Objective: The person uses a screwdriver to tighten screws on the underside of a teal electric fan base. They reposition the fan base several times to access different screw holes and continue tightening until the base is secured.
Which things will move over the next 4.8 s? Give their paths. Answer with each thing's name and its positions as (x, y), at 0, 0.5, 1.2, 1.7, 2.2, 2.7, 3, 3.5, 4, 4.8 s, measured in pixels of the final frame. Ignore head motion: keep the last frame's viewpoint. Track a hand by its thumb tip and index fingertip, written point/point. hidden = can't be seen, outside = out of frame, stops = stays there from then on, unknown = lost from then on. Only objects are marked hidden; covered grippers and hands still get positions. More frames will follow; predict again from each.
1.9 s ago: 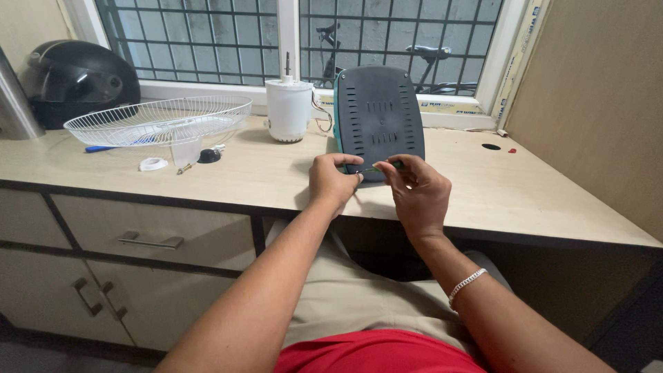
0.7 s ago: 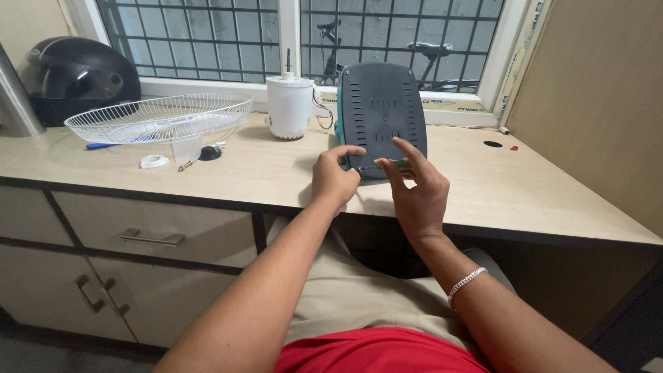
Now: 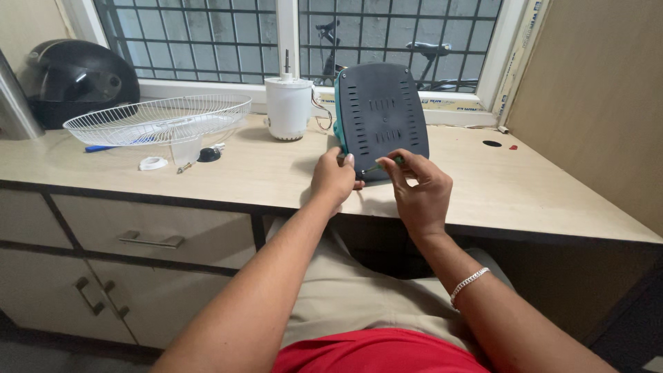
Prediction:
left hand: (351, 155)/(348, 152) (360, 167)/(347, 151) (357, 165)/(345, 149) (360, 168)/(339, 136) (375, 178)/(364, 163) (373, 178)/(364, 167) stops
right hand: (382, 161)/(387, 156) (391, 162)/(393, 137) (406, 151)/(416, 155) (396, 151)/(407, 157) (409, 152)/(413, 148) (396, 156)/(403, 150) (399, 156)/(405, 149) (396, 160)/(401, 150) (391, 163)/(393, 136) (382, 162)/(389, 146)

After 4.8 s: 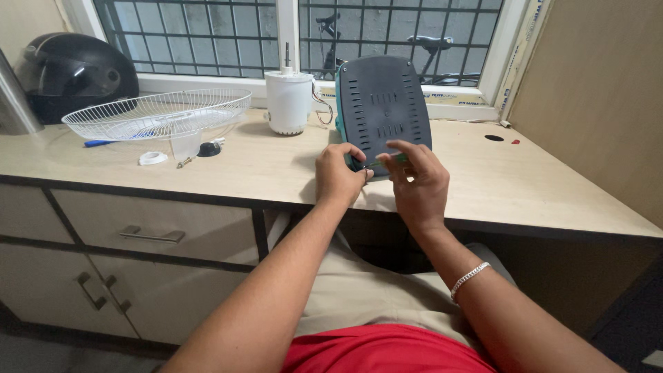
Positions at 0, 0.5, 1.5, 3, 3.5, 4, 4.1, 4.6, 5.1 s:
left hand: (371, 174)/(360, 162) (370, 173)/(359, 161) (370, 173)/(359, 163) (366, 171)/(362, 160) stops
right hand: (383, 156)/(389, 140) (383, 154)/(386, 146) (386, 156)/(390, 144) (394, 153)/(398, 124) (389, 152)/(393, 155) (390, 151)/(395, 153) (396, 149)/(395, 150) (384, 155)/(395, 160) (393, 148)/(392, 141)

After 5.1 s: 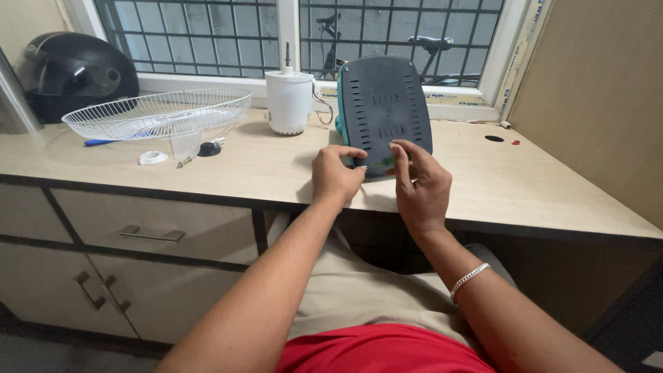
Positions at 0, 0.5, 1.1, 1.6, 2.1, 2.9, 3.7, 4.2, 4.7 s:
green screwdriver: (388, 162) (392, 163) (390, 161) (387, 164) (386, 171) (419, 161) (380, 168) stops
left hand: (363, 168)/(364, 156) (362, 168)/(364, 157) (353, 167)/(363, 155) (352, 166)/(360, 153) (357, 156)/(333, 136) (362, 153)/(331, 135) (374, 172)/(355, 161) stops
right hand: (394, 148)/(393, 142) (389, 156)/(400, 134) (388, 156)/(391, 140) (385, 152)/(392, 156) (375, 173)/(384, 169) (407, 155)/(409, 156) (372, 172)/(371, 160) stops

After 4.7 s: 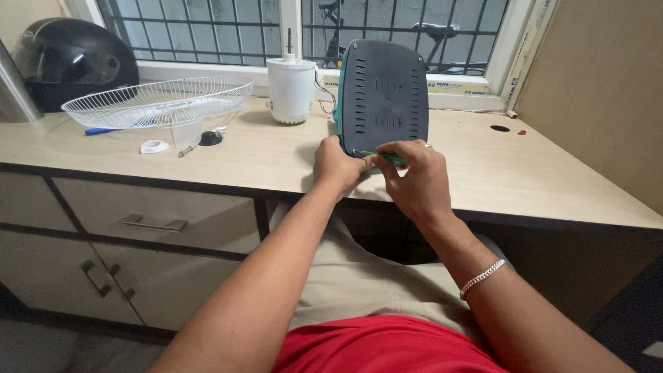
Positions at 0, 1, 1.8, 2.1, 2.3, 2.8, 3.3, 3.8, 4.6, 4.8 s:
left hand: (377, 163)/(358, 152) (348, 127)/(362, 153) stops
right hand: (373, 159)/(378, 151) (379, 145)/(394, 158) (371, 143)/(388, 151) (384, 131)/(398, 141) (393, 126)/(399, 132) (383, 138)/(398, 152) (375, 138)/(394, 153) (374, 142)/(390, 147) (373, 136)/(383, 148) (374, 137)/(385, 153)

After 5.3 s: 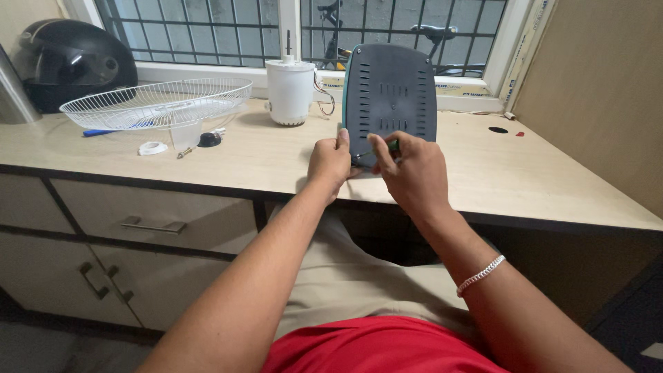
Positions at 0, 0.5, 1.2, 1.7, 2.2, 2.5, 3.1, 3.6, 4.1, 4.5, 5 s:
teal fan base with dark underside: (390, 104) (391, 103) (374, 104) (371, 109) (377, 112) (378, 112) (379, 112) (379, 113) (382, 112) stops
green screwdriver: (387, 147) (410, 147) (417, 137) (376, 147) (379, 163) (386, 165) (385, 164) (381, 167) (384, 166) (396, 156) (397, 154)
left hand: (344, 130)/(357, 156) (368, 143)/(363, 151) (362, 144)/(326, 119) (354, 141)/(330, 128) (348, 133)/(339, 131) (349, 133)/(339, 131) (349, 133)/(339, 131) (350, 134)/(338, 132) (351, 137)/(341, 134) (357, 142)/(341, 131) (359, 144)/(340, 132)
right hand: (369, 138)/(378, 152) (403, 133)/(401, 154) (427, 142)/(422, 148) (388, 147)/(386, 156) (384, 158)/(380, 163) (381, 160)/(381, 165) (379, 158)/(380, 161) (372, 166)/(382, 169) (374, 155)/(387, 170) (388, 146)/(393, 160) (391, 146)/(395, 158)

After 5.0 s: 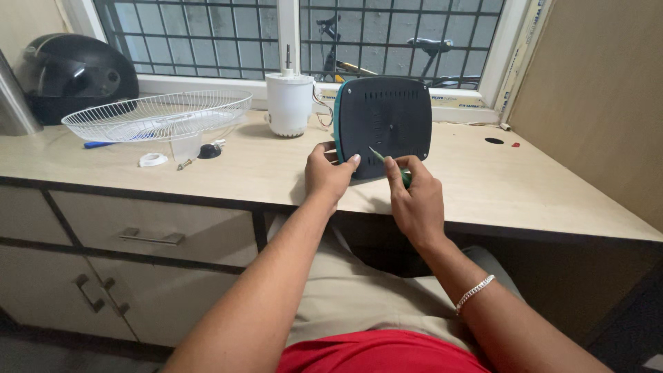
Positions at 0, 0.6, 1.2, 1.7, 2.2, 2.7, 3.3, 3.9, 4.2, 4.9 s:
teal fan base with dark underside: (382, 124) (381, 124) (401, 125) (405, 129) (414, 124) (423, 121) (387, 126) (378, 126) stops
green screwdriver: (394, 168) (392, 157) (403, 144) (435, 148) (458, 155) (461, 151) (418, 166) (400, 169) (374, 178) (426, 149)
left hand: (357, 157)/(338, 145) (356, 164)/(337, 144) (375, 148)/(371, 162) (379, 152)/(384, 168) (373, 160)/(374, 167) (373, 161)/(373, 166) (368, 155)/(343, 139) (370, 156)/(351, 144) (362, 160)/(339, 146) (328, 153)/(317, 141)
right hand: (387, 160)/(391, 171) (390, 156)/(393, 162) (391, 165)/(388, 154) (397, 173)/(416, 160) (413, 166)/(448, 163) (429, 154)/(439, 165) (399, 166)/(402, 164) (381, 188)/(387, 177) (356, 196)/(360, 184) (423, 157)/(438, 142)

